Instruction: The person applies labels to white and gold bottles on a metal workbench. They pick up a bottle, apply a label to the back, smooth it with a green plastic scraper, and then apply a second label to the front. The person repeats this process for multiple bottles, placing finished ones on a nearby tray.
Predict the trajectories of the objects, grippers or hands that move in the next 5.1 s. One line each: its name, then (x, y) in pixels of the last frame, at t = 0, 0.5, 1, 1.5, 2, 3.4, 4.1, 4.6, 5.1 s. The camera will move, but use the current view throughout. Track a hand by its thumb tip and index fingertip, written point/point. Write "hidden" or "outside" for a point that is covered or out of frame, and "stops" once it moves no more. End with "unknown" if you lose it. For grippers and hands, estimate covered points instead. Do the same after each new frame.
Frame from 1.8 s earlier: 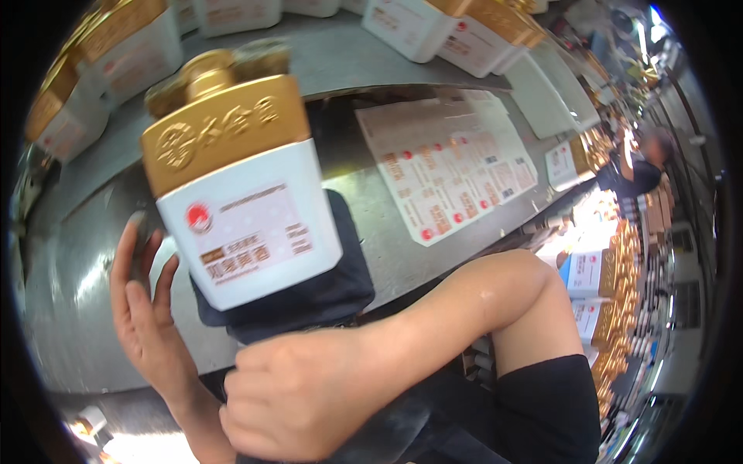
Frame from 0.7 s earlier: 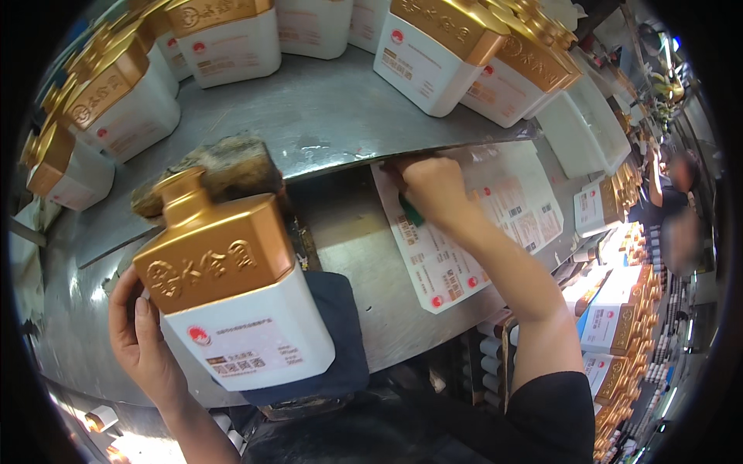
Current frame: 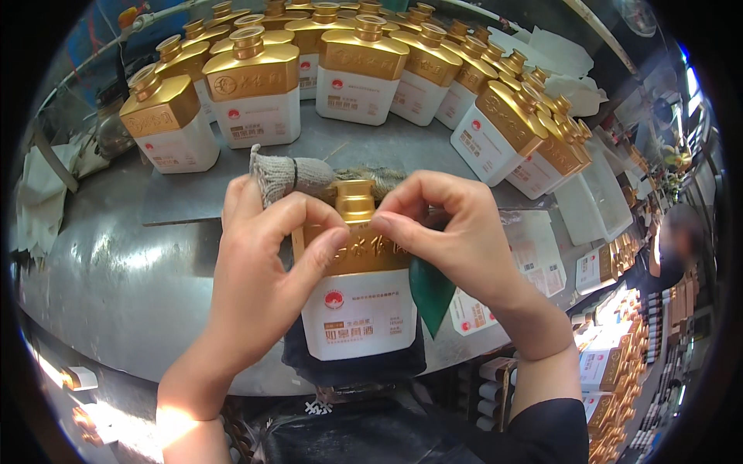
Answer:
green plastic scraper: (431, 290) (432, 270) (454, 265) (437, 266) (439, 264) (448, 235) (441, 238) (495, 283) (506, 295)
small clear neck label: (359, 225) (355, 209) (359, 209) (353, 204) (351, 208) (349, 211) (345, 210) hidden hidden
left hand: (334, 241)/(321, 233) (327, 218)/(309, 207) (329, 218)/(310, 206) (330, 214)/(307, 204) (330, 215)/(310, 199) (342, 221)/(332, 189) (335, 217)/(333, 185) (313, 231)/(326, 203) (382, 247)/(373, 205)
right hand: (381, 221)/(388, 222) (377, 207)/(384, 206) (374, 204)/(383, 214) (375, 205)/(386, 207) (377, 207)/(387, 205) (365, 211)/(365, 195) (359, 206)/(362, 197) (460, 215)/(446, 213) (476, 235)/(461, 232)

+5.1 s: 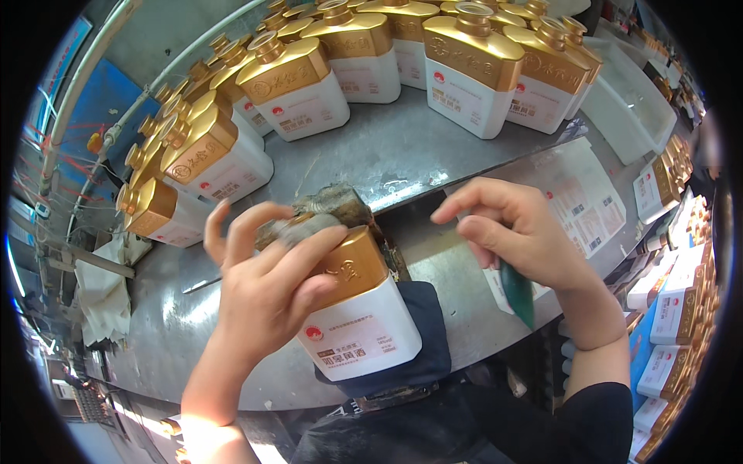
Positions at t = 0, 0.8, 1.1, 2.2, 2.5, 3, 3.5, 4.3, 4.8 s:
white and gold bottle: (346, 299) (338, 336) (333, 273) hidden hidden hidden hidden hidden hidden
white and gold bottle: hidden hidden hidden (209, 461) outside outside (355, 314) (307, 301) (306, 309)
green plastic scraper: (517, 290) (432, 290) (568, 238) hidden hidden (421, 450) (448, 326) (566, 184) (598, 190)
left hand: (345, 276)/(332, 232) (221, 282)/(286, 247) (257, 334)/(258, 306) (194, 463)/outside outside outside (242, 300)/(238, 254) (253, 301)/(244, 279) (249, 301)/(237, 280)
right hand: (459, 226)/(446, 224) (288, 292)/(322, 268) (331, 131)/(404, 153) (630, 90)/(614, 80) (616, 103)/(596, 87) (358, 432)/(336, 387) (354, 312)/(365, 270) (564, 154)/(555, 141) (589, 161)/(595, 159)

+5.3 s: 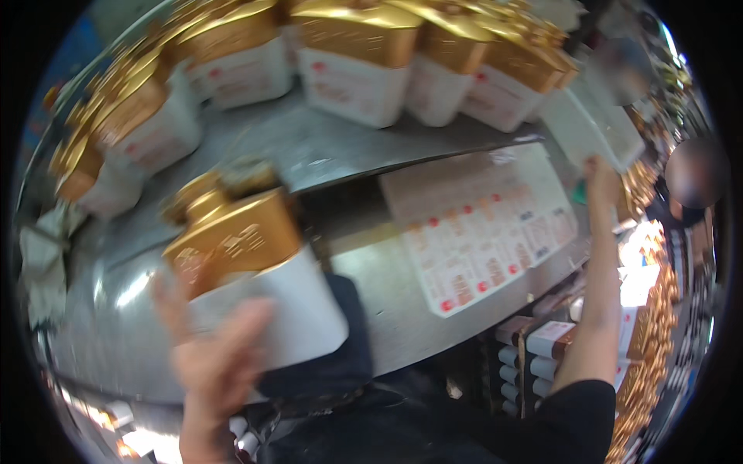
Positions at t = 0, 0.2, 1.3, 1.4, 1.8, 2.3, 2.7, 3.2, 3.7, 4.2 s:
green plastic scraper: (579, 193) (597, 210) (370, 373) (378, 377) (361, 341) (362, 344) (366, 345) (369, 349) (372, 348) (405, 210)
left hand: (249, 342)/(252, 315) (301, 373)/(303, 352) (268, 342)/(175, 249) (264, 339)/(175, 251) (222, 303)/(167, 238) (230, 315)/(166, 241) (225, 316)/(167, 243) (241, 340)/(172, 248) (243, 341)/(173, 250) (271, 350)/(185, 253)
right hand: (588, 165)/(590, 164) (597, 166)/(602, 167) (308, 339)/(322, 217) (313, 342)/(322, 224) (279, 288)/(319, 200) (293, 293)/(311, 201) (300, 294)/(311, 200) (300, 303)/(312, 204) (291, 302)/(314, 204) (399, 186)/(395, 147)

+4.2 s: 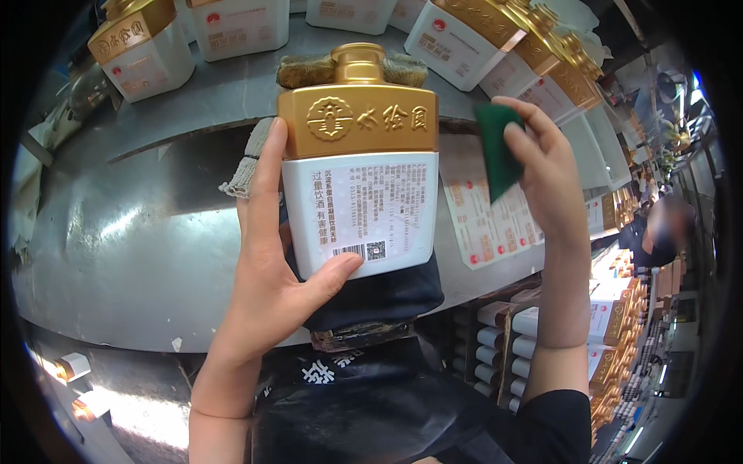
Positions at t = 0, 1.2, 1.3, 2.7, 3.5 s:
white and gold bottle: (359, 172) (350, 173) (340, 173) (372, 186) (310, 185)
green plastic scraper: (498, 148) (414, 231) (455, 155) (508, 102) (495, 254)
left hand: (357, 257)/(275, 130) (231, 213)/(243, 177) (227, 216)/(239, 178) (328, 294)/(319, 229) (315, 264)/(219, 171)
right hand: (508, 126)/(495, 103) (454, 248)/(444, 241) (453, 214)/(442, 206) (410, 27)/(373, 18) (483, 220)/(467, 201)

